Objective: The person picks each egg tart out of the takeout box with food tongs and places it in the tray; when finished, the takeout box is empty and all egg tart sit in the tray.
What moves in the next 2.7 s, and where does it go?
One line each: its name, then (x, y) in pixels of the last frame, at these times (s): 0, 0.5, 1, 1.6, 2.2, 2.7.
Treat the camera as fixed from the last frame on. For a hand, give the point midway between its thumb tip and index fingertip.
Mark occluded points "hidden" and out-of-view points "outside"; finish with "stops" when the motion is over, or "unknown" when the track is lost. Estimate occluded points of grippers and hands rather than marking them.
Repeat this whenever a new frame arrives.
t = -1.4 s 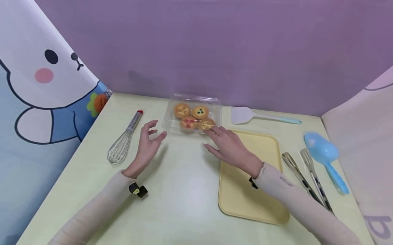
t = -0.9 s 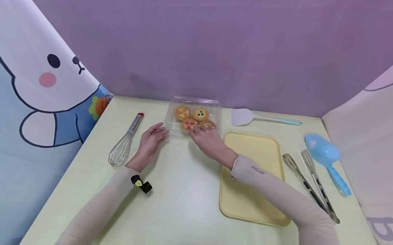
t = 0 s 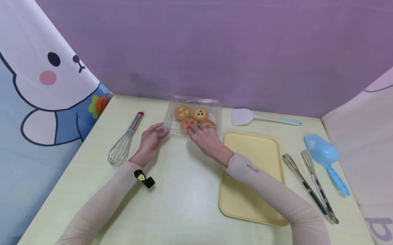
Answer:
egg tart with red topping: (189, 125) (189, 125) (189, 125) (191, 125) (190, 126) (187, 135)
egg tart with yellow topping: (182, 113) (182, 113) (182, 113) (183, 113) (182, 114) (178, 122)
egg tart with blueberries: (200, 114) (200, 114) (200, 114) (200, 113) (199, 115) (197, 122)
egg tart with yellow topping: (207, 126) (207, 126) (207, 126) (208, 125) (208, 126) (206, 135)
left hand: (164, 127) (164, 127) (162, 126) (163, 114) (165, 117) (161, 125)
right hand: (193, 131) (192, 129) (192, 124) (207, 111) (214, 110) (220, 105)

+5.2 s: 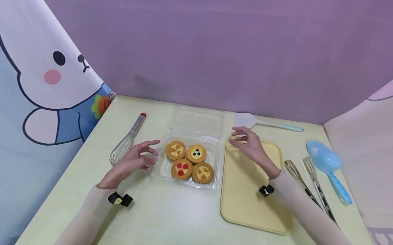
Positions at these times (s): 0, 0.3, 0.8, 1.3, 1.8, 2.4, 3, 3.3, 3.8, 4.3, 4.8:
metal food tongs: (314, 192) (314, 192) (314, 192) (314, 192) (312, 189) (300, 175) (259, 156) (239, 150) (208, 145) (196, 144) (194, 144)
right hand: (231, 135) (252, 145) (301, 170) (308, 180) (306, 176) (292, 165) (246, 152) (221, 152) (196, 153) (186, 154) (184, 155)

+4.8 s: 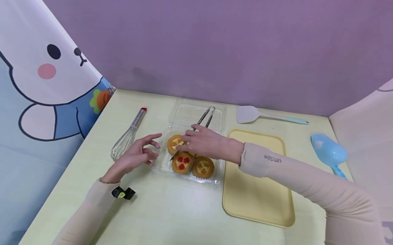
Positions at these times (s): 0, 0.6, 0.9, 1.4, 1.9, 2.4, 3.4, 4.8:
metal food tongs: (195, 139) (195, 139) (195, 138) (195, 138) (194, 137) (197, 138) (252, 126) (271, 131)
egg tart with red topping: (182, 163) (182, 163) (182, 163) (182, 163) (181, 162) (181, 162) (220, 140) (239, 138)
right hand: (185, 150) (185, 149) (186, 149) (185, 150) (184, 151) (187, 149) (237, 132) (255, 134)

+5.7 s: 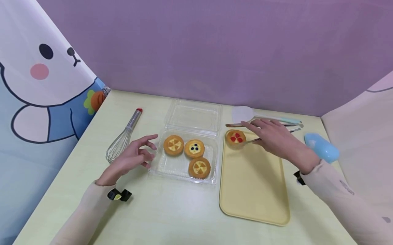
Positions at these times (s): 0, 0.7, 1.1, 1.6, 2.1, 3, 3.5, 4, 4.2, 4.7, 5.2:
metal food tongs: (265, 131) (217, 141) (204, 142) (200, 146) (199, 147) (201, 149) (206, 148) (245, 142) (266, 143) (309, 151) (304, 158)
egg tart with yellow topping: (174, 145) (174, 145) (174, 145) (173, 152) (171, 155) (173, 158) (177, 153) (212, 137) (232, 135) (273, 135) (270, 145)
right hand: (247, 134) (200, 143) (187, 143) (183, 148) (183, 149) (184, 151) (189, 149) (226, 139) (246, 139) (287, 144) (284, 151)

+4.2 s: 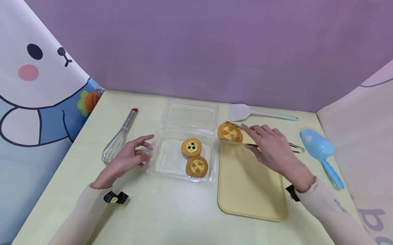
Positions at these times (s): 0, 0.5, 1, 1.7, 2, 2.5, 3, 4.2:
metal food tongs: (263, 141) (306, 148) (302, 154) (297, 154) (297, 154) (297, 153) (298, 152) (232, 135)
egg tart with yellow topping: (228, 133) (271, 133) (267, 142) stops
right hand: (243, 136) (285, 141) (281, 148) (278, 148) (279, 148) (279, 148) (278, 145) (216, 138)

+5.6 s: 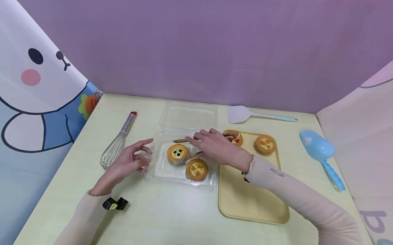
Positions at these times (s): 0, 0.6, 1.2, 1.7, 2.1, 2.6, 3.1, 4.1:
metal food tongs: (206, 144) (200, 146) (200, 148) (205, 146) (221, 145) (260, 148) (278, 163) (267, 169)
egg tart with blueberries: (177, 154) (175, 156) (174, 157) (177, 153) (192, 147) (225, 143) (240, 156) (232, 164)
right hand: (190, 148) (185, 151) (185, 152) (188, 150) (205, 147) (239, 147) (256, 159) (248, 167)

